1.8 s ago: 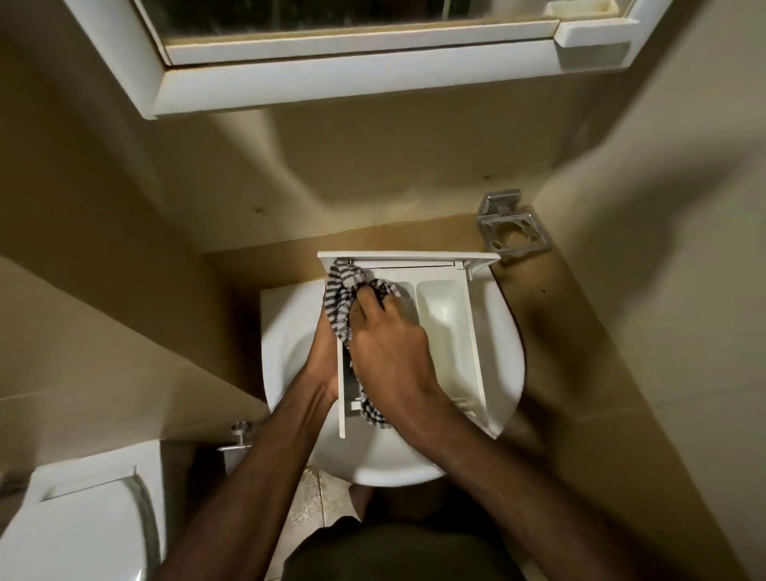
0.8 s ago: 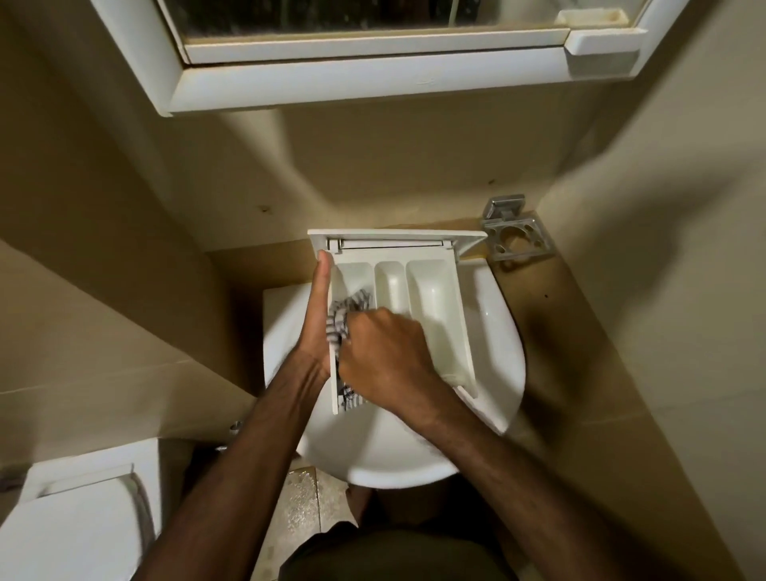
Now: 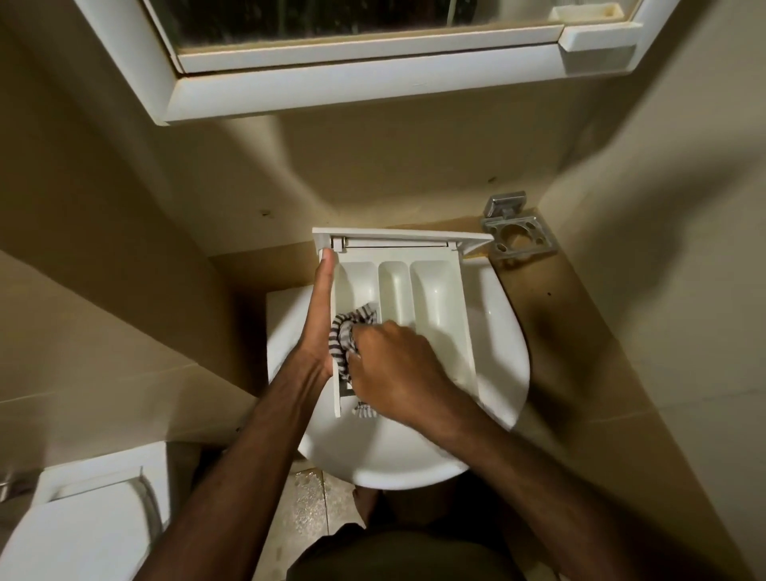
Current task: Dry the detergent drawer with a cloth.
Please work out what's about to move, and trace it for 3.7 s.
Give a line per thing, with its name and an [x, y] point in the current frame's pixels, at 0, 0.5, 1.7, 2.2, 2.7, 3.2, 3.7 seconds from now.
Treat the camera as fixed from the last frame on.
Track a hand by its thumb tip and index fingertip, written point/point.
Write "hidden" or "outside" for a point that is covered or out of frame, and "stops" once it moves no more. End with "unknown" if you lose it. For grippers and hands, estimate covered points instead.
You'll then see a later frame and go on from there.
white detergent drawer with blue insert: [401, 314] [413, 317] [384, 288] [385, 272] [378, 272] [385, 325] [396, 340]
black-and-white checkered cloth: [347, 338] [364, 358] [523, 299] [432, 313] [395, 337] [465, 336] hidden
left hand: [347, 252]/[391, 290] [357, 254]/[381, 301] [329, 252]/[369, 264] [326, 266]/[351, 277] [319, 268]/[351, 274] [334, 278]/[370, 294] [353, 283]/[353, 293]
right hand: [354, 348]/[352, 353] [369, 312]/[365, 306] [542, 292]/[547, 284] [428, 326]/[439, 302] [418, 349]/[420, 324] [454, 335]/[435, 332] [458, 312]/[435, 312]

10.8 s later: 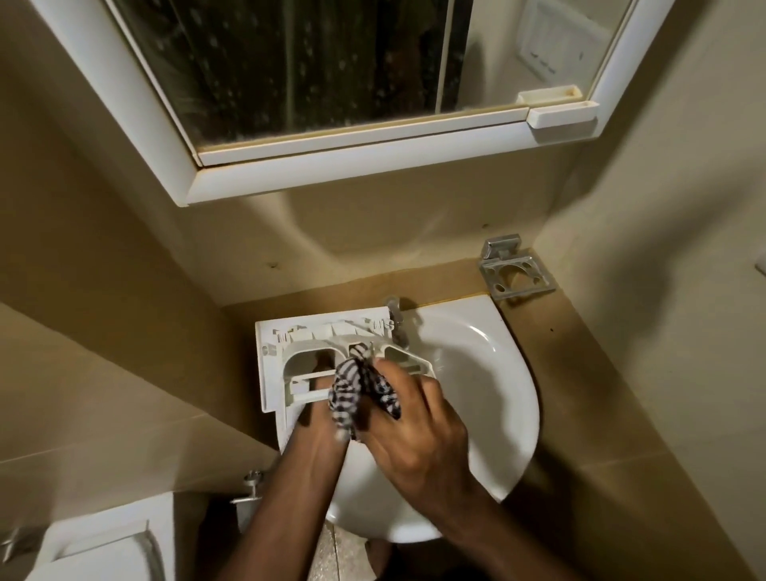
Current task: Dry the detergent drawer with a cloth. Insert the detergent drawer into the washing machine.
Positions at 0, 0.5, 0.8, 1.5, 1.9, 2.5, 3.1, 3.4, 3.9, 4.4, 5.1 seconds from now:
white detergent drawer with blue insert: hidden hidden hidden [409, 370] [421, 365] [329, 475] outside outside hidden hidden hidden
black-and-white checkered cloth: hidden [485, 411] [559, 305] [488, 275] [522, 269] [522, 269] hidden hidden hidden hidden hidden

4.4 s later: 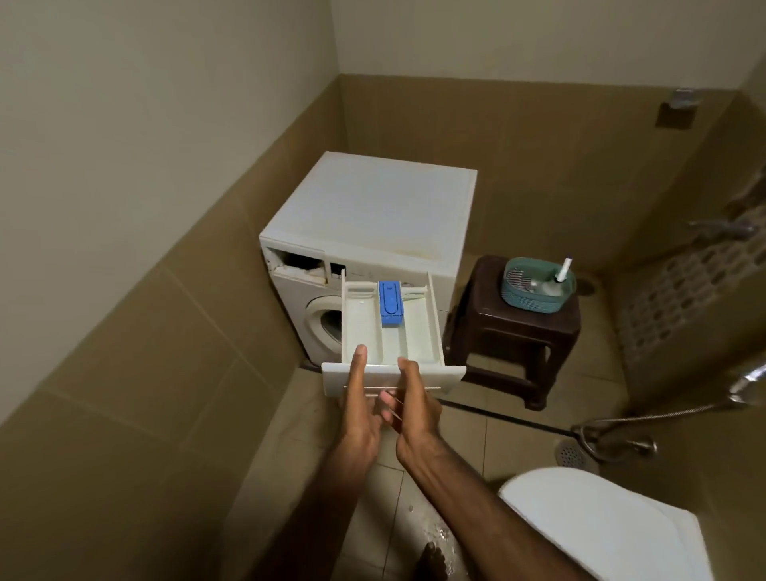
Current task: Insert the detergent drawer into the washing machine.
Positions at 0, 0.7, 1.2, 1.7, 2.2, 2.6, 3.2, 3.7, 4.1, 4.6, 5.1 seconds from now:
white detergent drawer with blue insert: [390, 333] [316, 276] [281, 263] [266, 274] [259, 293] [271, 293] [273, 291] [276, 285] [278, 281] [286, 264] [296, 263]
left hand: [373, 357]/[381, 368] [272, 267]/[283, 294] [232, 248]/[245, 275] [237, 276]/[246, 297] [243, 301]/[245, 315] [257, 300]/[257, 312] [259, 299]/[259, 307] [263, 291]/[262, 301] [267, 281]/[265, 292] [281, 249]/[280, 260] [273, 249]/[291, 261]
right hand: [396, 369]/[395, 378] [372, 266]/[368, 288] [314, 248]/[305, 260] [290, 256]/[286, 274] [319, 244]/[321, 255] [337, 238]/[346, 227] stops

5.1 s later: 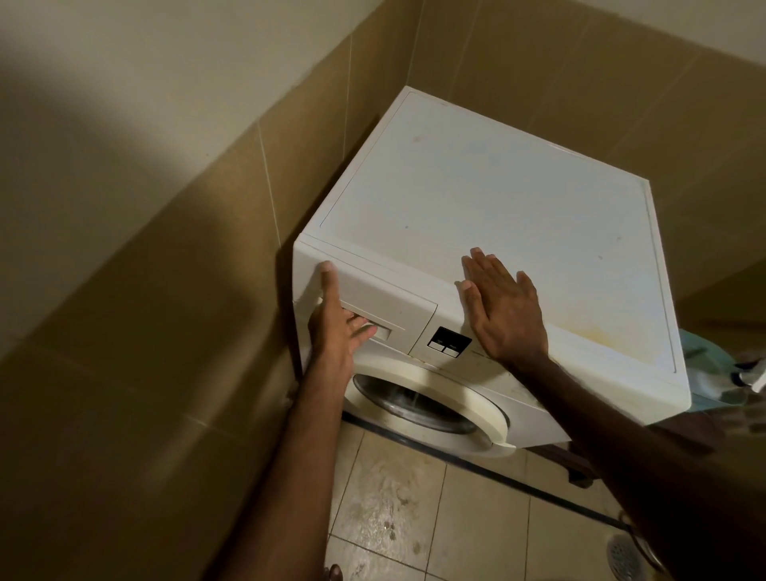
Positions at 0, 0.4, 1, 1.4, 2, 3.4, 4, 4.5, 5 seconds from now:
white detergent drawer with blue insert: [365, 305] [364, 304] [341, 340] [335, 357] [352, 319] [351, 321] [335, 356] [352, 313] [361, 306]
left hand: [329, 274]/[349, 293] [361, 293]/[361, 288] [330, 367]/[322, 350] [320, 389]/[314, 364] [347, 322]/[341, 311] [344, 329]/[338, 316] [314, 386]/[312, 365] [350, 314]/[348, 306] [363, 297]/[362, 296]

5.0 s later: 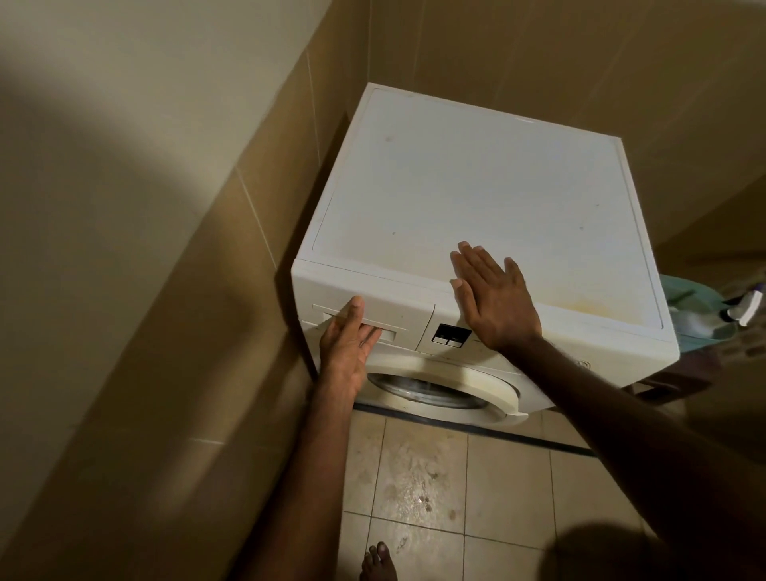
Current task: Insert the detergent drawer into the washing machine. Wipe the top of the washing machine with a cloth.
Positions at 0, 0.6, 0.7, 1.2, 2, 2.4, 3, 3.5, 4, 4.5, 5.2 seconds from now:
white detergent drawer with blue insert: [363, 314] [345, 313] stops
maroon-and-white checkered cloth: hidden [645, 308] [645, 308] [645, 308] [645, 308] [645, 308] [650, 331] [689, 317] outside outside [629, 297]
left hand: [363, 306]/[362, 305] [390, 319]/[389, 307] [424, 317]/[423, 302] [680, 348]/[654, 313] [742, 330]/[720, 310] [685, 302]/[667, 291] [670, 306]/[658, 301] [683, 300]/[680, 291] outside outside [499, 267]/[522, 260]
right hand: [462, 280]/[459, 254] [473, 301]/[479, 263] [499, 306]/[506, 269] [735, 333]/[733, 306] outside [713, 324]/[700, 321] [688, 349]/[694, 328] [751, 319]/[733, 312] outside outside [622, 303]/[649, 288]

